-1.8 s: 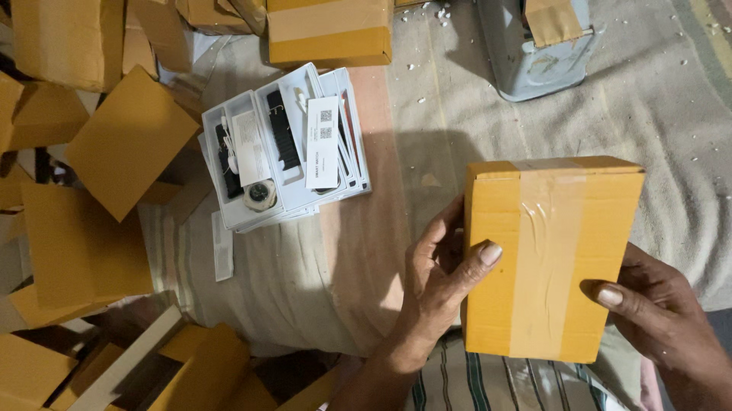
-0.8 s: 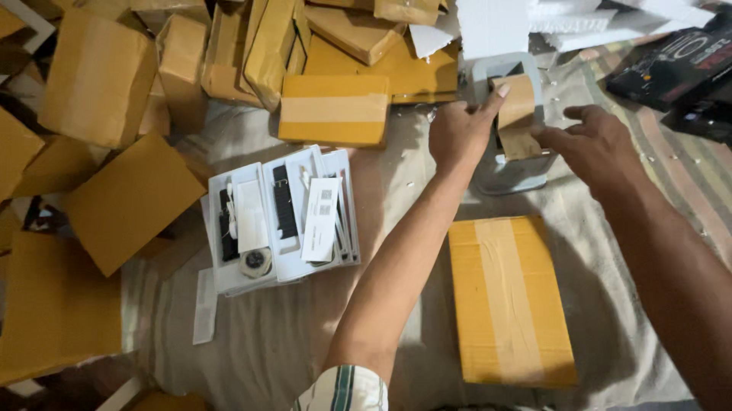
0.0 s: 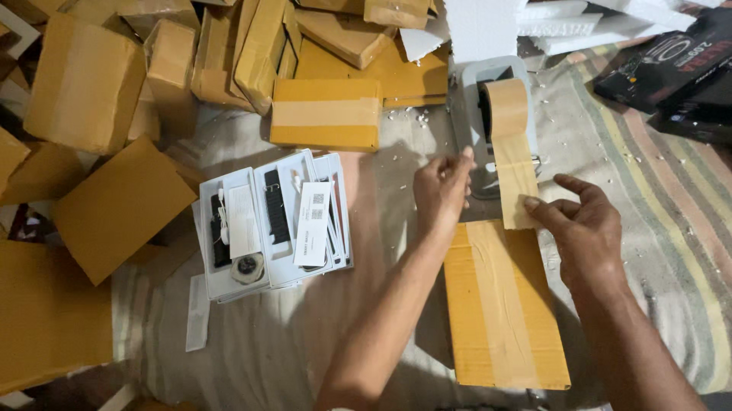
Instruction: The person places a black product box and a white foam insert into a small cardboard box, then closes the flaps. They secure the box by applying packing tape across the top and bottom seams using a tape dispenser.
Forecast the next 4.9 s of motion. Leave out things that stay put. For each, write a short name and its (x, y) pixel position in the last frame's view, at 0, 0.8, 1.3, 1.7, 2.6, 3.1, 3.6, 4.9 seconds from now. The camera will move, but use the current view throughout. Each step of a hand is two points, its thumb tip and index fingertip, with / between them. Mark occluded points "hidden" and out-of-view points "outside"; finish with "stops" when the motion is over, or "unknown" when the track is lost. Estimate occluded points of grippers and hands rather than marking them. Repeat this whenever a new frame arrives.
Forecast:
strip of brown packing tape: (518, 192) (511, 199) (503, 197) (541, 230) (499, 224) (488, 228) stops
left hand: (470, 145)/(473, 162) (512, 174)/(504, 191) (517, 181)/(496, 197) (542, 231)/(540, 209) (475, 243)/(463, 224) (466, 242)/(455, 229) (467, 242)/(455, 220) (462, 242)/(429, 212)
right hand: (531, 202)/(557, 178) (522, 209)/(541, 188) (509, 199)/(534, 176) (538, 232)/(533, 212) (515, 224)/(520, 192) (512, 229)/(524, 192) (512, 230)/(532, 192) (514, 231)/(547, 188)

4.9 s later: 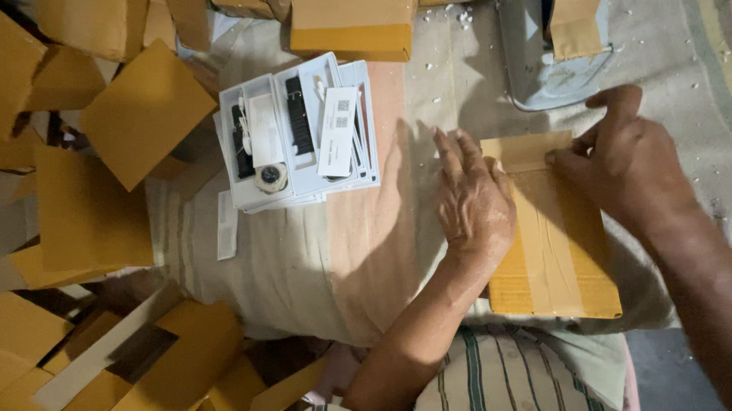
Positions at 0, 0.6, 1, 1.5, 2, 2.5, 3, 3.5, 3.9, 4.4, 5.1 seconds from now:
small yellow-brown cardboard box: (547, 233) (555, 224) (574, 196) (585, 220) (598, 238) (597, 222) (597, 212) (584, 221) (598, 231) (569, 173) (494, 222)
strip of brown packing tape: (526, 153) (566, 155) hidden hidden hidden hidden hidden hidden hidden hidden hidden
left hand: (499, 164)/(464, 131) (558, 181)/(501, 129) (555, 213)/(504, 149) (521, 218)/(500, 186) (513, 225)/(525, 183) (572, 275)/(525, 163) (523, 243)/(520, 165) (553, 231)/(521, 193) (478, 236)/(515, 196) (539, 223)/(511, 202) (458, 240)/(465, 234)
right hand: (560, 154)/(608, 101) (571, 176)/(625, 121) (597, 194)/(677, 137) (700, 221)/(696, 188) (692, 262)/(703, 215) (628, 279)/(706, 199) (637, 262)/(699, 182) (606, 242)/(684, 209) (718, 278)/(707, 210) (599, 205)/(622, 180) (451, 216)/(465, 150)

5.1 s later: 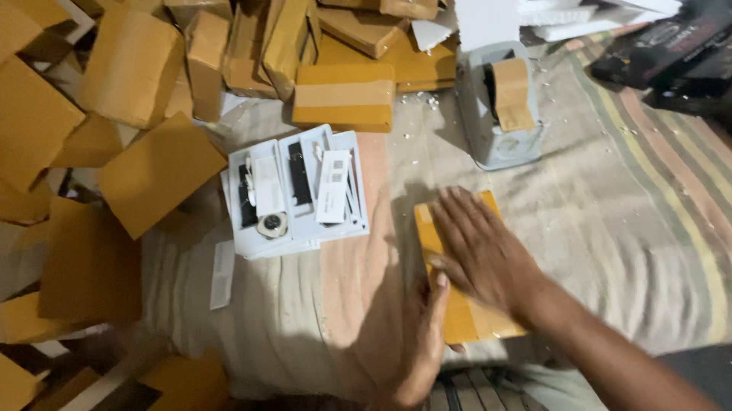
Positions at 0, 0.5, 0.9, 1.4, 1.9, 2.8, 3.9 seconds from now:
small yellow-brown cardboard box: (471, 268) (469, 263) (473, 265) (539, 236) (526, 237) (522, 241) (493, 247)
left hand: (440, 285)/(446, 281) (420, 285)/(425, 270) (426, 278)/(430, 265) (461, 277)/(438, 240) (405, 257)/(408, 213) (568, 195)/(552, 199) (479, 203)/(462, 201)
right hand: (431, 259)/(440, 202) (424, 241)/(432, 192) (466, 353)/(460, 281) (596, 226)/(608, 201) (420, 243)/(442, 198) (569, 219)/(581, 192) (492, 215)/(505, 206)

